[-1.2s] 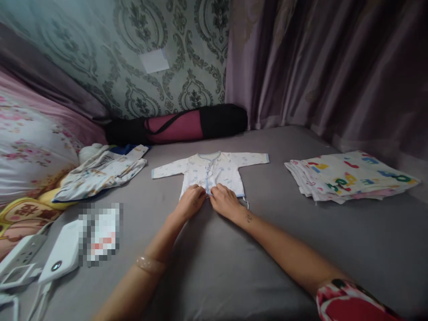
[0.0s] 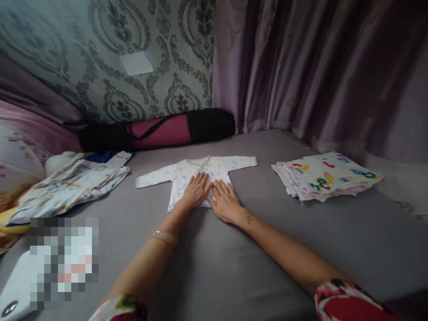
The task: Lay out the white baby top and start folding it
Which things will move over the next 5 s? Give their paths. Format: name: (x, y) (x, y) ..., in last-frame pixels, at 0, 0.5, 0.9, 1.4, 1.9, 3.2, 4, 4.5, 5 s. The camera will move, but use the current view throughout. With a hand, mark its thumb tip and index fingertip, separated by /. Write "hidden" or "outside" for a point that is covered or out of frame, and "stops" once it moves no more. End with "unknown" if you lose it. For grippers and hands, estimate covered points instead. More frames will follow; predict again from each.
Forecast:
left hand: (211, 184)/(209, 176) (213, 187)/(209, 177) (227, 179)/(225, 170) (229, 174)/(228, 169) (227, 171)/(221, 159) (197, 157)/(200, 160) (197, 165)/(200, 160) (195, 172)/(199, 164) (180, 167)/(179, 164)
right hand: (209, 197)/(211, 184) (235, 226)/(232, 208) (254, 163)/(251, 164) (251, 160)/(253, 160) (252, 154)/(250, 153) (221, 142)/(214, 149) (214, 161)/(213, 158) (208, 164)/(215, 157) (209, 165)/(216, 157)

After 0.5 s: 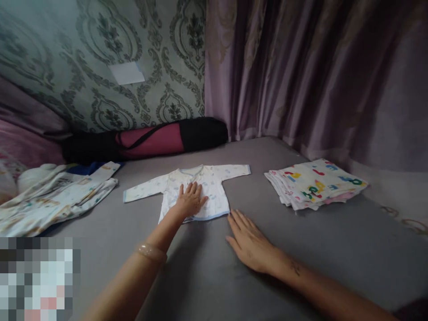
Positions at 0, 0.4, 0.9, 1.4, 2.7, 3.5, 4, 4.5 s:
left hand: (206, 197)/(202, 187) (221, 189)/(218, 179) (222, 184)/(221, 178) (221, 180)/(215, 167) (189, 167)/(193, 169) (190, 175)/(192, 169) (187, 182)/(192, 173) (171, 177)/(170, 175)
right hand: (229, 240)/(226, 220) (247, 171)/(244, 173) (244, 168)/(247, 168) (245, 162)/(243, 162) (214, 152)/(207, 158) (207, 171)/(207, 166) (201, 174)/(209, 166) (202, 174)/(209, 166)

